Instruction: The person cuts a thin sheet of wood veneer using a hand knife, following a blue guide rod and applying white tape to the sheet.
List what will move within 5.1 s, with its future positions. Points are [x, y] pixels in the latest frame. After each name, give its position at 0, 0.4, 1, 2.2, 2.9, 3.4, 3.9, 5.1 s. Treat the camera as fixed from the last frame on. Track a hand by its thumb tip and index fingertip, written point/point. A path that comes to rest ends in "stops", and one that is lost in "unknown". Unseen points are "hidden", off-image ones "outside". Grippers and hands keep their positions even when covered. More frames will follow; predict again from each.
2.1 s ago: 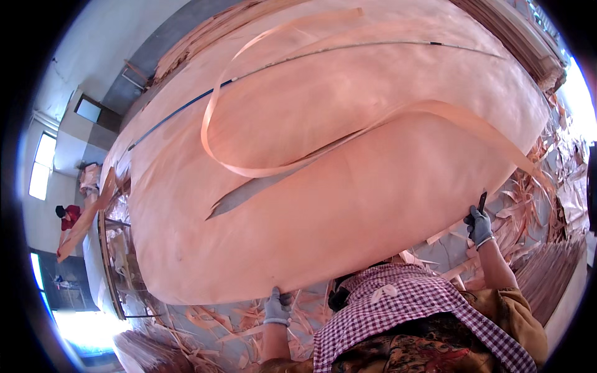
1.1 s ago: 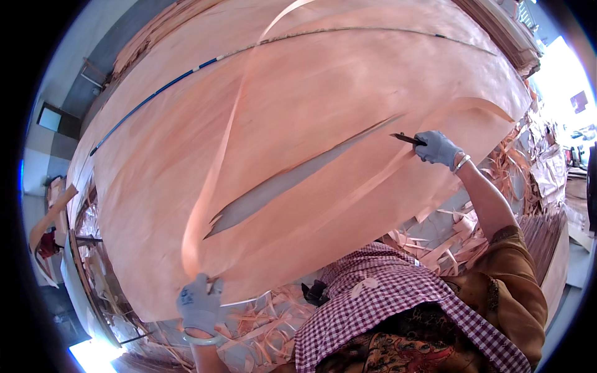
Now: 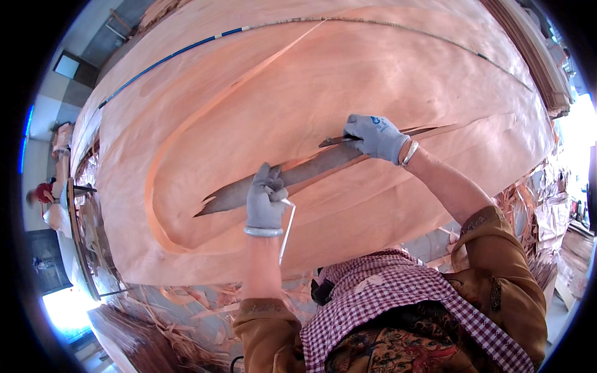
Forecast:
black hand knife: [339, 141] [345, 144] [417, 161] [410, 113] [397, 155] [400, 155] [407, 151] [257, 194]
long narrow veneer strip: [163, 241] [163, 242] [166, 237] [154, 217] [141, 217] [137, 223] [147, 235] [152, 227]
white tape strip: [288, 227] [293, 225] [261, 281] hidden hidden hidden [188, 267] [189, 262]
left hand: [263, 168]/[269, 169] [262, 174]/[265, 173] [216, 246]/[204, 230] [186, 222]/[178, 213] [175, 220]/[179, 228] [184, 217]/[181, 220] [196, 224]/[182, 217] [214, 212]/[193, 213]
right hand: [352, 140]/[352, 139] [355, 148]/[348, 143] [422, 167]/[414, 149] [418, 121]/[415, 117] [398, 167]/[392, 149] [410, 157]/[406, 149] [413, 154]/[410, 146] [271, 195]/[280, 189]

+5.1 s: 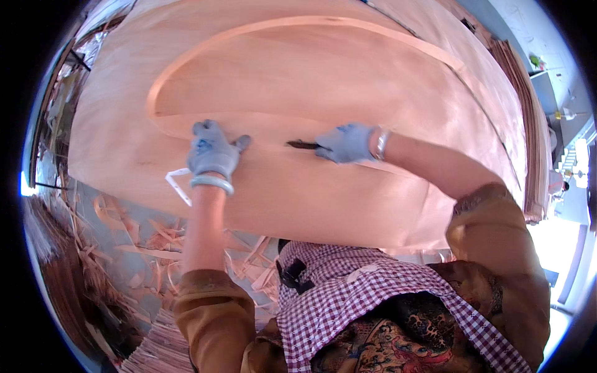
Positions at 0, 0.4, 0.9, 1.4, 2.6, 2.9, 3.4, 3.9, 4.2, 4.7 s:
black hand knife: [304, 145] [358, 164] [365, 166] [420, 180] [417, 151] [356, 133] [354, 134] [229, 131] [289, 119] [355, 136]
white tape strip: [175, 184] [170, 183] [273, 211] [276, 208] [265, 206] [259, 203] [224, 198] stops
left hand: [243, 137]/[212, 127] [225, 141]/[196, 130] [343, 160]/[324, 138] [339, 160]/[323, 138] [349, 164]/[329, 142] [337, 156]/[327, 138] [280, 144]/[265, 127] [283, 146]/[260, 129] [281, 143]/[260, 131] [275, 144]/[255, 133]
right hand: [322, 153]/[329, 152] [375, 174]/[376, 170] [385, 174]/[382, 169] [433, 189]/[433, 183] [425, 163]/[423, 167] [364, 150]/[372, 148] [359, 144]/[365, 146] [252, 128]/[253, 122] [309, 125]/[313, 118] [371, 144]/[375, 141]

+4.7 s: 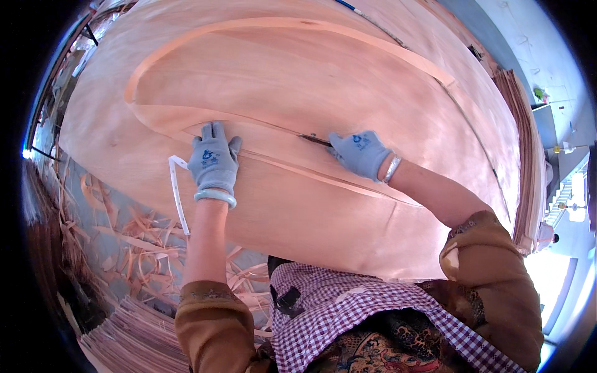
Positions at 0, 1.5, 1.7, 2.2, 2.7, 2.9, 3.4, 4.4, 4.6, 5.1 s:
black hand knife: [317, 141] [397, 166] [404, 172] [443, 201] [456, 217] [455, 198] [469, 202] [374, 163] stops
long narrow veneer strip: [131, 100] [131, 100] [131, 100] [131, 100] [131, 100] [131, 100] [131, 100] [147, 67] [157, 58] [76, 301]
white tape strip: [175, 188] [242, 203] [245, 202] [241, 205] [237, 205] [232, 215] [235, 201] [154, 211] [153, 202] [117, 268]
left hand: [234, 140]/[217, 127] [314, 156]/[294, 134] [316, 155]/[296, 131] [310, 152]/[291, 131] [308, 154]/[288, 132] [307, 153]/[287, 130] [315, 156]/[295, 137] [144, 122]/[144, 109] [121, 120]/[119, 119] [78, 303]/[82, 311]
right hand: [334, 151]/[340, 148] [411, 175]/[412, 172] [418, 184]/[416, 179] [449, 212]/[449, 209] [457, 225]/[457, 222] [451, 211]/[456, 195] [464, 214]/[466, 215] [370, 180]/[378, 177] stops

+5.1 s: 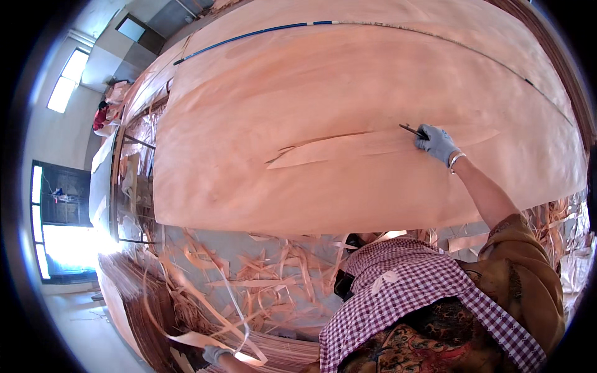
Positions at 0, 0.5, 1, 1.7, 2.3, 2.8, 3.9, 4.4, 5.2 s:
black hand knife: [413, 131] [406, 132] [425, 195] [494, 180] [499, 158] [505, 151] [485, 123] [451, 125] [462, 144]
long narrow veneer strip: [194, 339] [158, 90] [251, 103] stops
white tape strip: [235, 303] [274, 286] [399, 212] [478, 177] [487, 150] [500, 183] [485, 169] [464, 172] [471, 183]
left hand: [197, 339]/[201, 346] [152, 129]/[141, 121] [417, 170]/[434, 142] [470, 149]/[481, 133] [479, 122]/[485, 110] [475, 111]/[482, 105] [420, 120]/[422, 103] [429, 130]/[429, 112] [434, 148]/[438, 130]
right hand: [415, 144]/[421, 141] [412, 142]/[415, 140] [431, 174]/[407, 175] [487, 190]/[478, 190] [495, 166]/[492, 168] [500, 159]/[498, 163] [480, 134]/[474, 132] [450, 141]/[449, 142] [459, 158]/[459, 160]

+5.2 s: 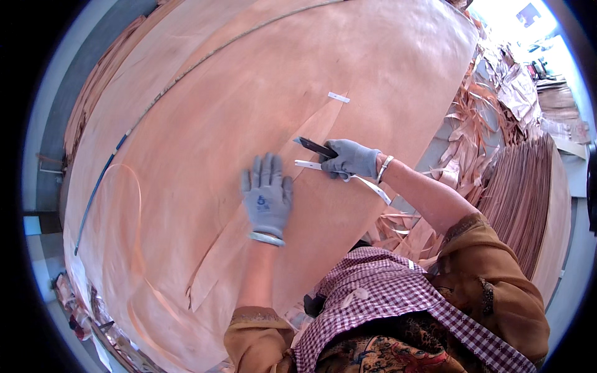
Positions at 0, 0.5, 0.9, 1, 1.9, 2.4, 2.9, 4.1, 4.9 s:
black hand knife: [316, 147] [296, 203] [215, 231] [209, 237] [206, 224] [210, 228] [233, 247] [207, 276] [316, 205]
white tape strip: [356, 178] [348, 220] [264, 243] [256, 246] [253, 241] [269, 238] [262, 264] [255, 287] [299, 271]
left hand: [291, 180]/[280, 158] [315, 187]/[307, 163] [215, 271]/[200, 259] [215, 274]/[199, 262] [223, 259]/[209, 250] [224, 254]/[212, 243] [230, 253]/[221, 240] [226, 299]/[210, 289] [255, 286]/[234, 271]
right hand: [323, 167]/[326, 167] [304, 212]/[312, 209] [225, 242]/[228, 237] [219, 246]/[224, 241] [217, 238]/[219, 236] [221, 238]/[226, 233] [239, 260]/[249, 255] [218, 286]/[224, 277] [325, 236]/[309, 226]

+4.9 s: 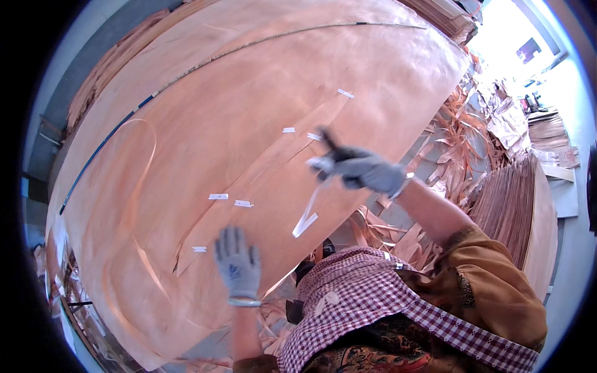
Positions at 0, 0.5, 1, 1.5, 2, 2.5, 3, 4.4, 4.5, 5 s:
black hand knife: [332, 145] [428, 136] [334, 127] [303, 141] [307, 139] [309, 133] [316, 131] [286, 280] [273, 263] [145, 206]
long narrow veneer strip: [129, 219] [129, 219] [129, 219] [129, 219] [129, 219] [129, 219] [129, 219] [129, 219] [129, 219] [133, 243]
white tape strip: [309, 207] [411, 155] [368, 155] [308, 123] [305, 122] [306, 121] [313, 121] [260, 312] stops
left hand: [252, 248]/[235, 228] [299, 179]/[285, 157] [310, 160]/[303, 149] [308, 155]/[307, 150] [309, 155]/[306, 147] [308, 156]/[308, 145] [316, 156]/[315, 142] [142, 321]/[142, 321] [134, 300]/[133, 297] [128, 259]/[127, 258]
right hand: [337, 170]/[322, 166] [423, 157]/[416, 153] [339, 142]/[341, 140] [318, 141]/[319, 136] [320, 141]/[317, 134] [319, 139]/[317, 131] [323, 140]/[327, 132] [297, 293]/[294, 275] [280, 283]/[285, 265] [157, 216]/[137, 201]

